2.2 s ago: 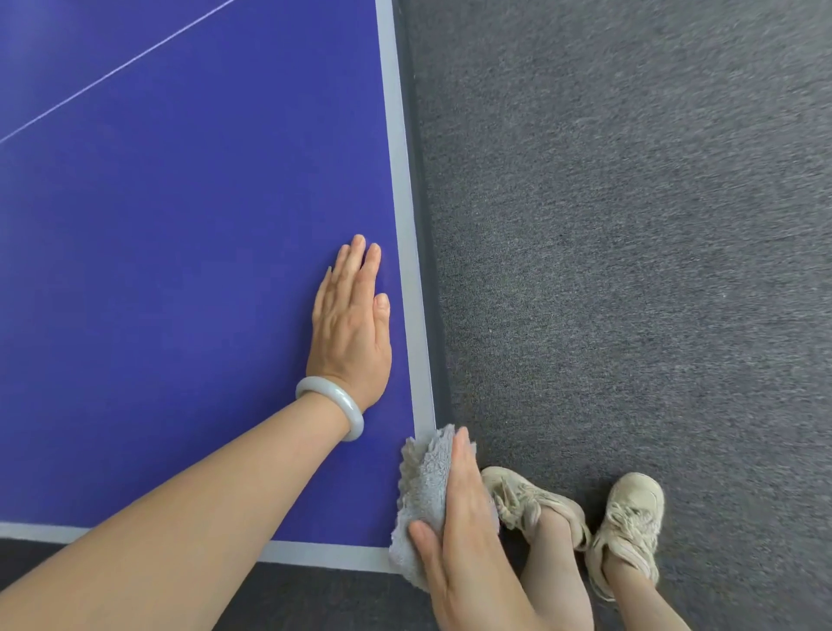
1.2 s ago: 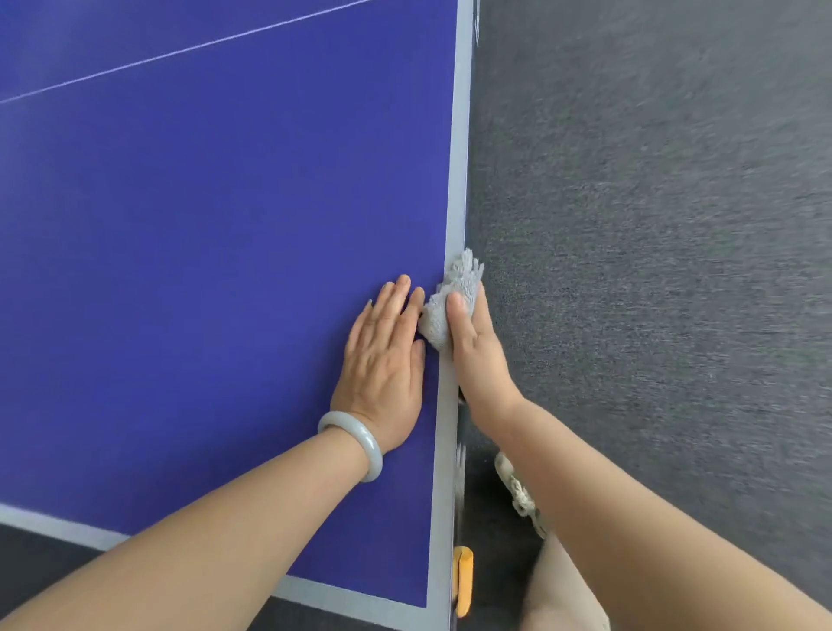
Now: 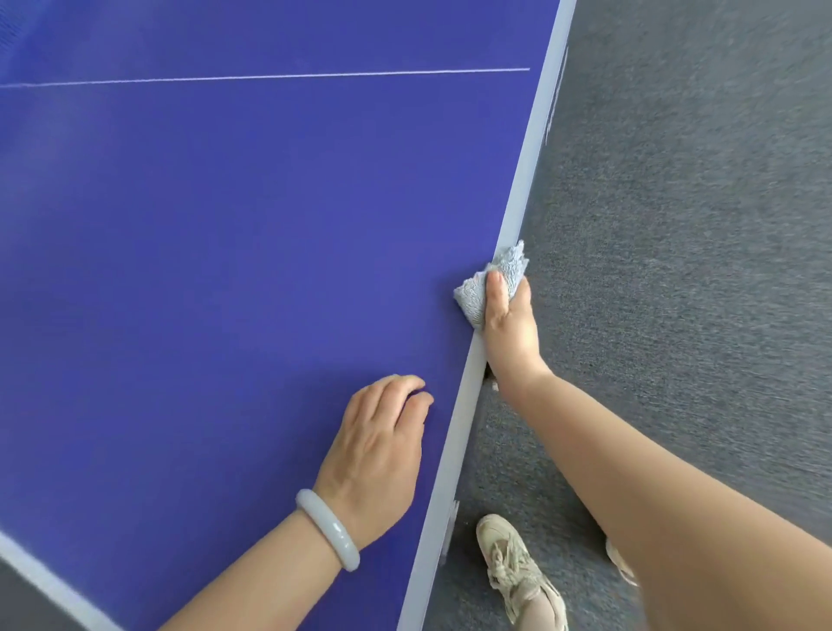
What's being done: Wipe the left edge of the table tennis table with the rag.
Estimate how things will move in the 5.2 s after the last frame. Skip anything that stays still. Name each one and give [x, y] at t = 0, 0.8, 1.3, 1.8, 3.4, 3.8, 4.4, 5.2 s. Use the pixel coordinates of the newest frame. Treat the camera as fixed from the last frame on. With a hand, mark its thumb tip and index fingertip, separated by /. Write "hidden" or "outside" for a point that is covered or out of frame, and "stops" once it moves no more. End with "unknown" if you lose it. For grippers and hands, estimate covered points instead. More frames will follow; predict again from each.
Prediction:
gray rag: [490, 282] [515, 165] [521, 148] [511, 189] [519, 169] [521, 168] [549, 41] [540, 87]
left hand: [400, 442]/[417, 407] [447, 245]/[437, 208] [452, 243]/[438, 208] [452, 241]/[438, 208] [448, 251]/[434, 226] [488, 116]/[482, 98] [503, 77]/[490, 54] [498, 83]/[488, 58]
right hand: [488, 275]/[507, 277] [523, 150]/[538, 163] [526, 130]/[539, 150] [514, 175]/[520, 188] [527, 145]/[534, 168] [533, 137]/[544, 166] [561, 16]/[563, 48] [548, 70]/[565, 84]

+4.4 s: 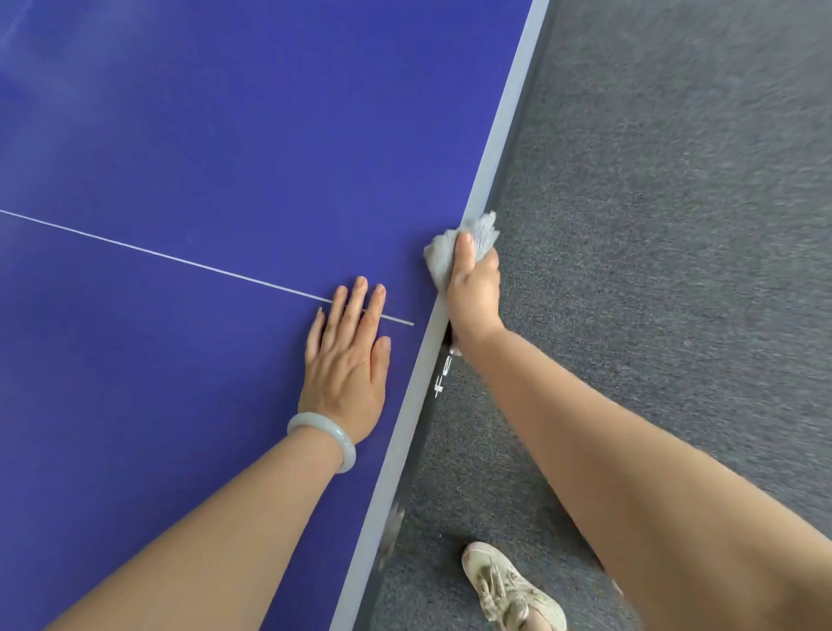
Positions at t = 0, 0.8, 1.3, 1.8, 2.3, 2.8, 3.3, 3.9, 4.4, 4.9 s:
gray rag: [459, 248] [438, 319] [456, 264] [475, 198] [475, 201] [502, 113] [503, 113] [520, 59] [511, 83] [511, 85]
left hand: [379, 337]/[375, 289] [377, 337]/[375, 290] [375, 336]/[374, 291] [375, 336]/[374, 291] [428, 279]/[409, 258] [434, 195]/[405, 169] [433, 198]/[407, 173] [432, 198]/[406, 174] [446, 159]/[431, 140] [483, 15]/outside
right hand: [465, 236]/[481, 244] [440, 313]/[475, 301] [458, 255]/[486, 260] [516, 190]/[546, 206] [473, 191]/[499, 196] [509, 91]/[521, 116] [509, 91]/[524, 114] [522, 36]/[527, 70] [514, 64]/[531, 87] [512, 62]/[534, 74]

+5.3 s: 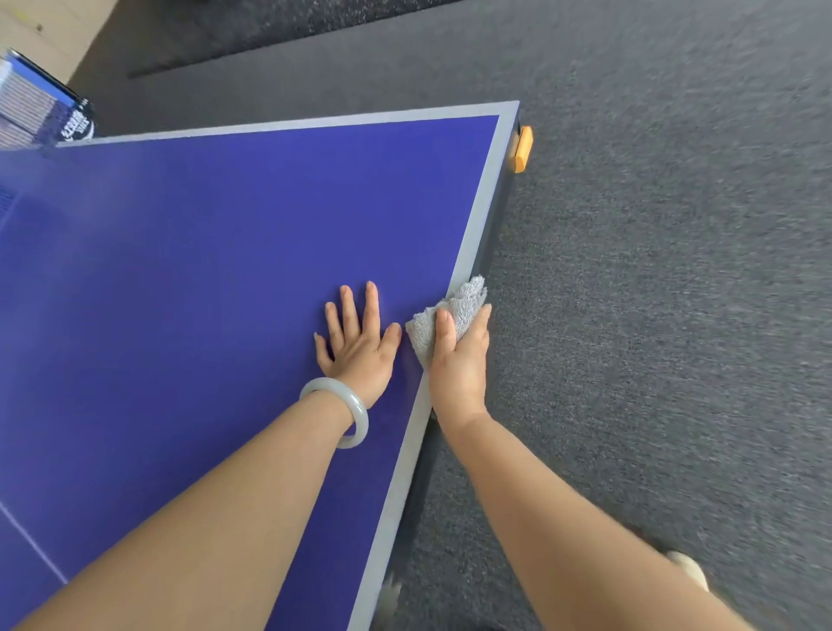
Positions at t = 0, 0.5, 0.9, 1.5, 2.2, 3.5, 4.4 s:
gray rag: [445, 316] [468, 247] [463, 250] [491, 139] [476, 209] [429, 377] [375, 559]
left hand: [389, 325]/[367, 282] [393, 329]/[371, 283] [411, 331]/[368, 282] [410, 330]/[367, 284] [408, 330]/[370, 284] [349, 503]/[341, 441] [327, 539]/[328, 478]
right hand: [442, 311]/[487, 303] [466, 240]/[499, 243] [456, 243]/[501, 250] [474, 146]/[528, 119] [466, 207]/[502, 201] [428, 380]/[460, 365] [366, 574]/[415, 528]

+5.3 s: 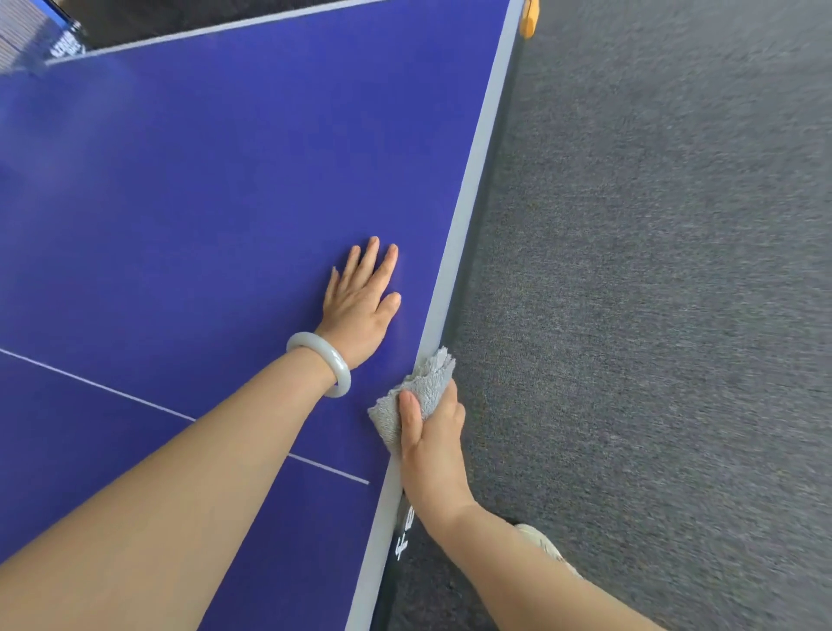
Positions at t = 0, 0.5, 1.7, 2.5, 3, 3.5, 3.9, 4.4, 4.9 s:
gray rag: [412, 397] [413, 386] [384, 513] [429, 331] [463, 205] [483, 132] [492, 90] [502, 42] [511, 26]
left hand: [391, 290]/[390, 243] [340, 469]/[322, 411] [343, 469]/[343, 407] [338, 466]/[342, 406] [430, 233]/[420, 189] [446, 122]/[426, 89] [451, 123]/[424, 83] [447, 130]/[426, 81] [457, 74]/[425, 88]
right hand: [404, 391]/[437, 366] [405, 389]/[435, 375] [372, 525]/[411, 485] [429, 322]/[448, 340] [466, 186]/[476, 222] [491, 109]/[497, 146] [497, 64]/[505, 103] [500, 26]/[522, 41] outside/[521, 35]

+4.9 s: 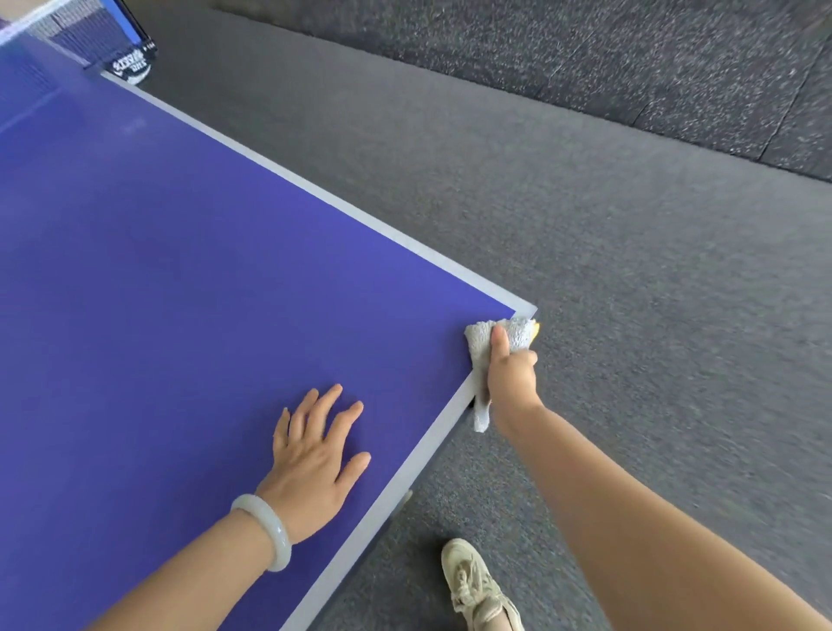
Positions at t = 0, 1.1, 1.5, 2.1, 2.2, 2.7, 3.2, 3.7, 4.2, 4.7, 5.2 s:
gray rag: [494, 349] [478, 303] [488, 303] [450, 278] [442, 269] [415, 253] [379, 229] [392, 246] [353, 204] [334, 196] [297, 183]
left hand: [366, 450]/[357, 396] [420, 262]/[384, 246] [420, 258]/[385, 245] [420, 263]/[387, 239] [414, 282]/[386, 242] [413, 265]/[388, 252] [410, 265]/[388, 249] [317, 222]/[293, 211] stops
right hand: [496, 324]/[507, 351] [481, 284]/[477, 283] [497, 304]/[474, 275] [451, 278]/[433, 257] [439, 266]/[419, 247] [415, 247]/[400, 245] [378, 227]/[363, 223] [391, 243]/[378, 244] [351, 206]/[338, 200] [325, 194]/[313, 194] [292, 176]/[286, 186]

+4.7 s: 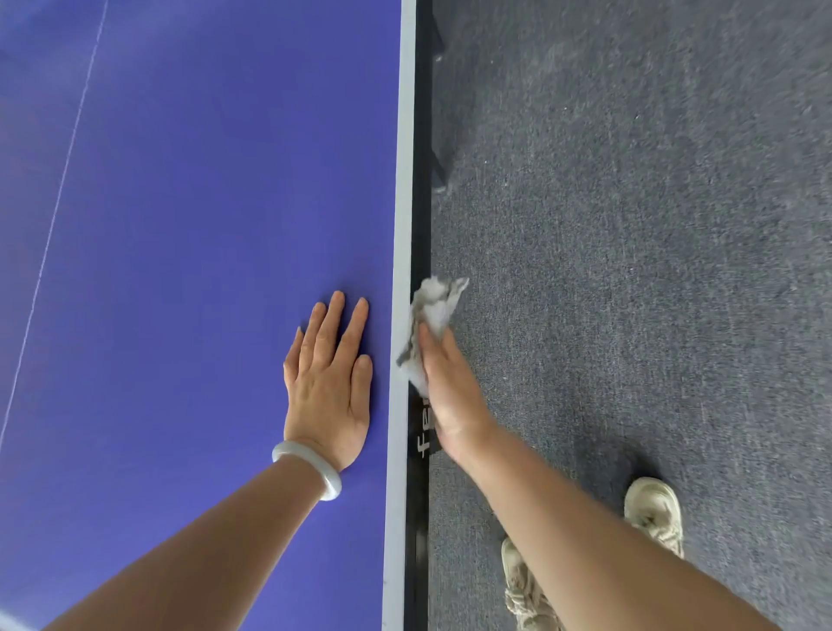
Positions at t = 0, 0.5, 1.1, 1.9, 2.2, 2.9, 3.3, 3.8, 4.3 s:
gray rag: [430, 325] [419, 246] [432, 228] [408, 507] [410, 505] [402, 573] outside outside [407, 446]
left hand: [358, 355]/[359, 304] [358, 353]/[357, 305] [357, 353]/[357, 306] [348, 350]/[347, 302] [359, 379]/[348, 330] [349, 551]/[341, 475] [347, 532]/[339, 472] [368, 450]/[358, 389] [370, 303]/[361, 251]
right hand: [414, 322]/[409, 297] [410, 239]/[408, 233] [420, 225]/[413, 218] [392, 511]/[407, 465] [390, 514]/[420, 453] [384, 583]/[427, 519] outside/[426, 629] outside/[423, 608] [396, 449]/[425, 397]

